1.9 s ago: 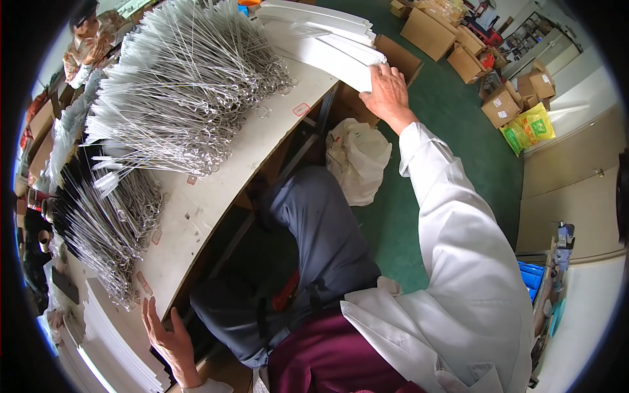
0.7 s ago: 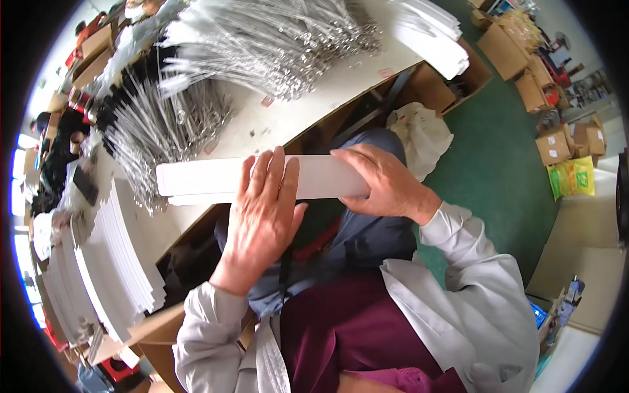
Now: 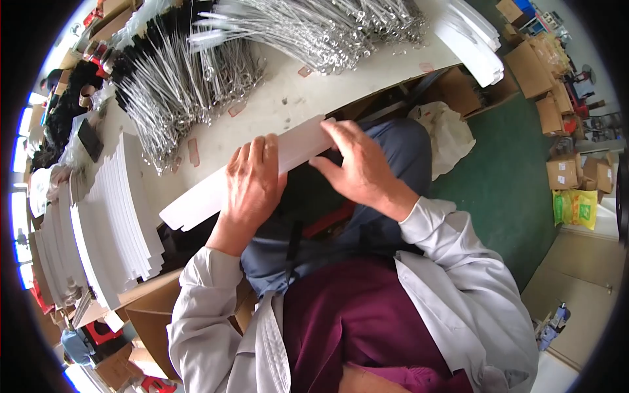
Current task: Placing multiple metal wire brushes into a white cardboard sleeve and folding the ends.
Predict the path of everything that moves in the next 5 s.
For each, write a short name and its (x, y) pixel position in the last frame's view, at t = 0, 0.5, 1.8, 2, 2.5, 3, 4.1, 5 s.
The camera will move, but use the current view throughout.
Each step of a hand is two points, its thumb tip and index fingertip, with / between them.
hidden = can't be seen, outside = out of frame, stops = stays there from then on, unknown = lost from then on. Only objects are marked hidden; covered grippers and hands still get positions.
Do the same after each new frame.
white cardboard sleeve: (251, 174) (243, 189) (262, 175) (258, 161) (235, 142) (247, 152) (271, 181) (289, 208)
left hand: (277, 177)/(272, 137) (277, 187)/(271, 149) (265, 191)/(254, 155) (245, 187)/(230, 149) (232, 159)/(216, 135) (257, 174)/(230, 141) (280, 208)/(256, 182) (303, 220)/(281, 184)
right hand: (314, 162)/(322, 127) (302, 165)/(308, 153) (289, 177)/(275, 146) (288, 163)/(276, 131) (267, 140)/(254, 114) (277, 164)/(258, 124) (294, 179)/(290, 146) (297, 206)/(302, 216)

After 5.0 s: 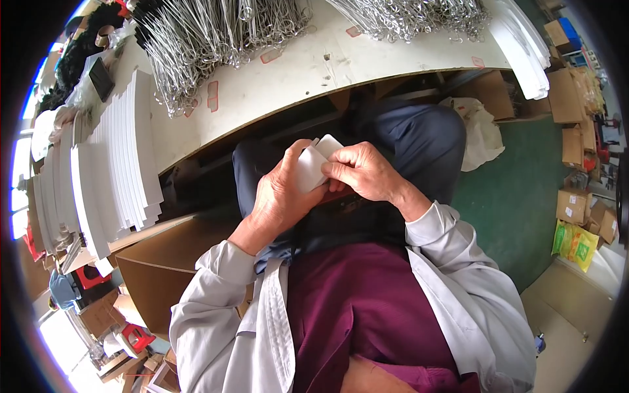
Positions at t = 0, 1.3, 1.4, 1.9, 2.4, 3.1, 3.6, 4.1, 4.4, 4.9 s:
white cardboard sleeve: (311, 169) (314, 184) (315, 185) (320, 187) (318, 189) (312, 186) (315, 191) stops
left hand: (323, 185)/(307, 141) (332, 191)/(305, 156) (333, 191)/(306, 158) (330, 194)/(312, 170) (330, 194)/(310, 168) (326, 191)/(306, 164) unknown
right hand: (321, 169)/(323, 180) (319, 177)/(320, 171) (318, 175)/(322, 171) (326, 167)/(329, 176) (323, 174)/(326, 175) (323, 179)/(316, 164) (326, 175)/(327, 181) (328, 171)/(328, 182) (331, 169)/(331, 182) (332, 176)/(332, 188)

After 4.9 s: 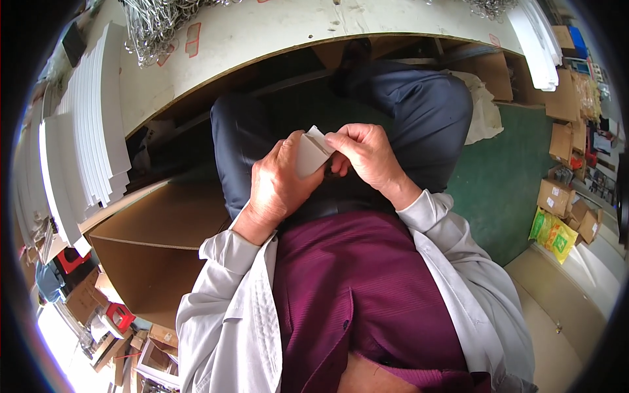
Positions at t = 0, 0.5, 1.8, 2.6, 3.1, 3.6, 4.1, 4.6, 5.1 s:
white cardboard sleeve: (311, 154) (312, 156) (309, 158) (297, 155) (304, 157) (270, 130) (227, 81) (243, 46) (239, 49)
left hand: (318, 164)/(302, 131) (320, 166)/(311, 128) (320, 165)/(300, 132) (313, 163)/(293, 131) (316, 162)/(297, 132) (257, 180)/(232, 150) (229, 105)/(204, 56) (238, 60)/(221, 24) (179, 2)/outside
right hand: (328, 135)/(326, 149) (321, 141)/(322, 136) (314, 141)/(322, 147) (308, 166)/(302, 132) (310, 152)/(304, 131) (337, 82)/(326, 70) (332, 83)/(326, 78) (322, 74)/(317, 68) (286, 47)/(284, 43)

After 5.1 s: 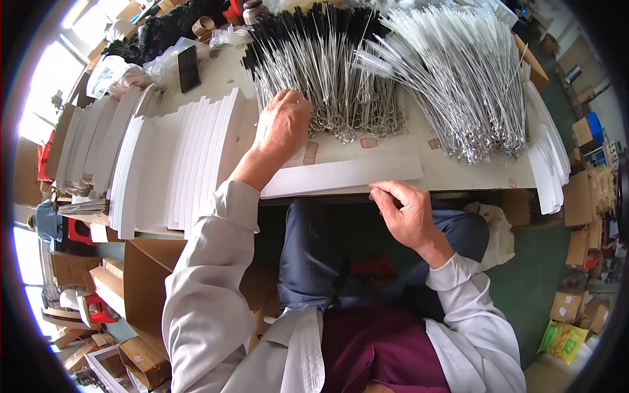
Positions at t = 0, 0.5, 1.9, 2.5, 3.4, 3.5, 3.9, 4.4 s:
bunch of black-bristled wire brushes: hidden hidden (462, 120) (461, 109) (461, 83) (465, 84) (358, 128) (360, 202)
bunch of white-bristled wire brushes: hidden hidden hidden (429, 100) (391, 79) (356, 78) (391, 211) (375, 250)
left hand: (303, 113)/(305, 111) (299, 95)/(298, 94) (384, 229)/(394, 222) (447, 137)/(441, 144) (356, 140)/(365, 172) (338, 158)/(348, 186) (335, 240)/(329, 257) (328, 232)/(333, 224)
right hand: (376, 191)/(374, 187) (326, 110)/(327, 92) (472, 127)/(448, 126) (457, 163)/(456, 166) (453, 83)/(437, 90) (458, 86)/(441, 92) (417, 160)/(419, 168) (385, 242)/(379, 258)

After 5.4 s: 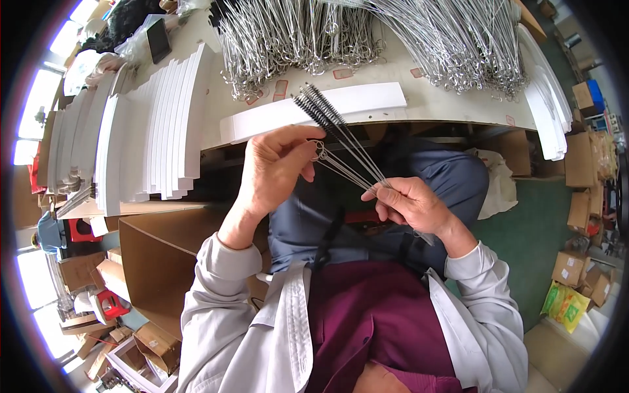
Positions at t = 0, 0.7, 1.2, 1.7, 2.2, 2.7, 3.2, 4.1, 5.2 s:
white cardboard sleeve: (314, 107) (314, 107) (314, 107) (314, 107) (313, 118) (202, 74) (218, 96) (268, 123) (315, 207)
bunch of black-bristled wire brushes: (352, 145) (364, 165) (365, 167) (367, 168) (391, 158) (363, 166) (359, 180) (364, 162) (373, 176)
bunch of white-bristled wire brushes: (369, 187) (375, 182) (377, 181) (380, 182) (399, 173) (379, 185) (372, 194) (370, 170) (375, 180)
left hand: (311, 150)/(324, 144) (311, 144)/(319, 140) (311, 142)/(318, 136) (337, 178)/(348, 166) (288, 146)/(279, 110) (224, 72)/(246, 67) (246, 95)/(267, 88) (291, 121)/(317, 120) (334, 210)/(333, 173)
right hand: (379, 188)/(369, 201) (389, 198)/(386, 197) (398, 198)/(391, 187) (400, 196)/(395, 195) (414, 186)/(404, 193) (400, 196)/(390, 206) (389, 204)/(386, 213) (366, 176)/(368, 170) (388, 169)/(385, 157)

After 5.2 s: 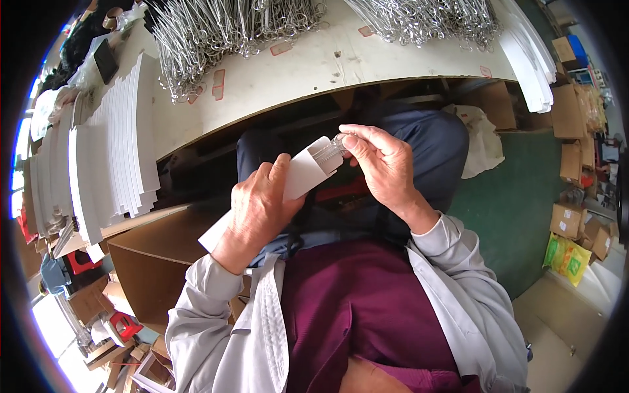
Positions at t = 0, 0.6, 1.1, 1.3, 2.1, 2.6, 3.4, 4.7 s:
white cardboard sleeve: (275, 195) (283, 198) (287, 202) (287, 202) (301, 196) (305, 185) (307, 185) (311, 194)
left hand: (298, 193)/(287, 156) (310, 200)/(292, 167) (311, 202)/(294, 172) (311, 200)/(294, 172) (315, 204)/(297, 175) (319, 200)/(297, 167) (324, 196)/(301, 176) (326, 203)/(305, 181)
right hand: (344, 142)/(341, 129) (327, 156)/(326, 144) (333, 156)/(332, 152) (340, 153)/(340, 148) (324, 173)/(327, 163) (327, 180)/(318, 173) (319, 180)/(314, 173) (311, 177)/(315, 173)

